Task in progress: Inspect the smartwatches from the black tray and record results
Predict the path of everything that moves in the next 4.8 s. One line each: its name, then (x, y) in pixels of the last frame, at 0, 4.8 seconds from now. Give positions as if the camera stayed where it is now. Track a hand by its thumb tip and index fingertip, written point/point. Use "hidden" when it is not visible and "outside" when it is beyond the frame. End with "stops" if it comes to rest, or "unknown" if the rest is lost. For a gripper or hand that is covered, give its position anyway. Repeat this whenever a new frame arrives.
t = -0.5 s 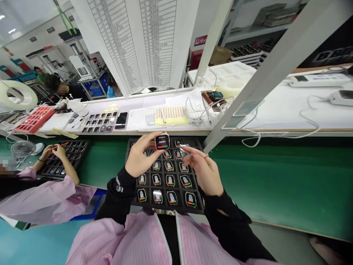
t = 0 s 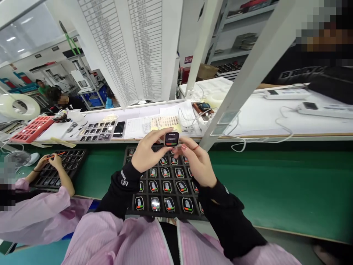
right hand: (181, 146)/(173, 139) (198, 177)/(198, 172)

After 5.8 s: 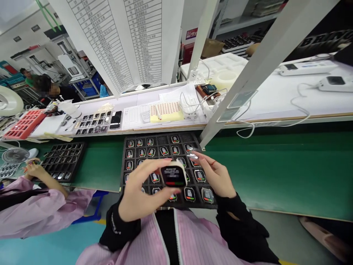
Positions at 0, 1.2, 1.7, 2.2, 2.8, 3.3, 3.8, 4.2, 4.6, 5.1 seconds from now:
clear protective screen film: (192, 155) hidden hidden hidden hidden hidden (168, 160) (170, 158) (173, 158) (175, 159)
left hand: (176, 194)/(168, 166) (174, 183)/(174, 164) (172, 178)/(174, 161) (170, 179)/(173, 161) (170, 179)/(173, 162) (172, 181)/(173, 162) (176, 185)/(174, 164) (179, 183)/(177, 161) (182, 183)/(178, 160) (183, 184)/(181, 162)
right hand: (199, 158)/(192, 153) (177, 169)/(167, 173) (173, 175)/(162, 161) (168, 175)/(160, 163) (170, 176)/(162, 161) (175, 175)/(162, 162) (180, 173)/(165, 166) (183, 170)/(166, 166) (185, 169)/(169, 168) (187, 171)/(169, 168)

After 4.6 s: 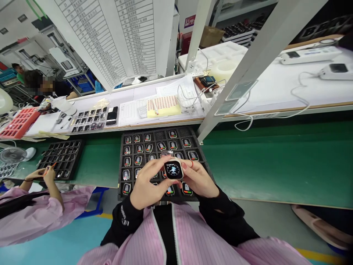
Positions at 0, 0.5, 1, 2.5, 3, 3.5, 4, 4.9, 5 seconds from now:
right hand: (181, 165)/(165, 164) (182, 167)/(165, 164) (183, 168)/(167, 166) (184, 168)/(166, 164) (183, 168)/(169, 158) (180, 168)/(169, 156) (181, 166)/(166, 160) (178, 166)/(164, 165) (178, 166)/(164, 165)

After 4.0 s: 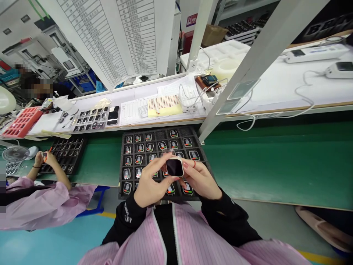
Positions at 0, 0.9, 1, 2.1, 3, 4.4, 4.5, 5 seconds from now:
smartwatch with silver case: (174, 167) (173, 169) (172, 169) (170, 166) (189, 168) (180, 168) (172, 168) (157, 172)
left hand: (177, 176)/(172, 153) (176, 178)/(170, 156) (176, 178)/(170, 156) (173, 175)/(167, 153) (193, 180)/(189, 153) (180, 177)/(179, 155) (173, 177)/(169, 156) (161, 180)/(155, 160)
right hand: (181, 165)/(166, 159) (179, 164)/(165, 163) (178, 164)/(165, 164) (175, 161)/(162, 163) (198, 164)/(180, 162) (183, 170)/(171, 153) (173, 170)/(162, 154) (157, 168)/(148, 162)

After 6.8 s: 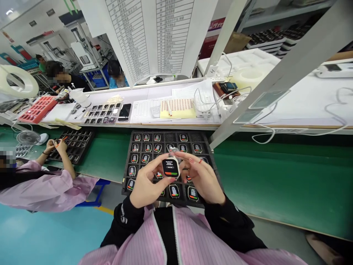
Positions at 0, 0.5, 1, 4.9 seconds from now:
smartwatch with silver case: (170, 167) (171, 260) (177, 249) hidden
clear protective screen film: (173, 151) (181, 163) (184, 162) (177, 166)
left hand: (175, 180)/(169, 155) (162, 262)/(193, 254) (159, 254)/(204, 237) unknown
right hand: (187, 159)/(175, 154) (190, 164)/(182, 159) (193, 164)/(186, 160) (186, 163)/(177, 163)

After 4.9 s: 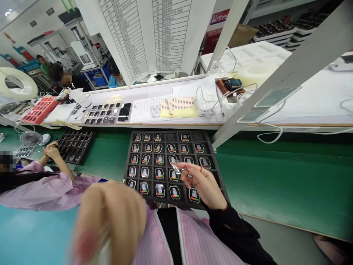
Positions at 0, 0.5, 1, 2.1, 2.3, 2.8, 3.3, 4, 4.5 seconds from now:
smartwatch with silver case: hidden (172, 165) (176, 170) (175, 172) stops
right hand: (186, 166)/(177, 165) (182, 162)/(167, 156) (182, 166)/(170, 160) (181, 169)/(169, 163) (181, 170)/(169, 163) (180, 171)/(169, 165) (182, 171)/(171, 166) (180, 172)/(170, 166) (181, 169)/(170, 165)

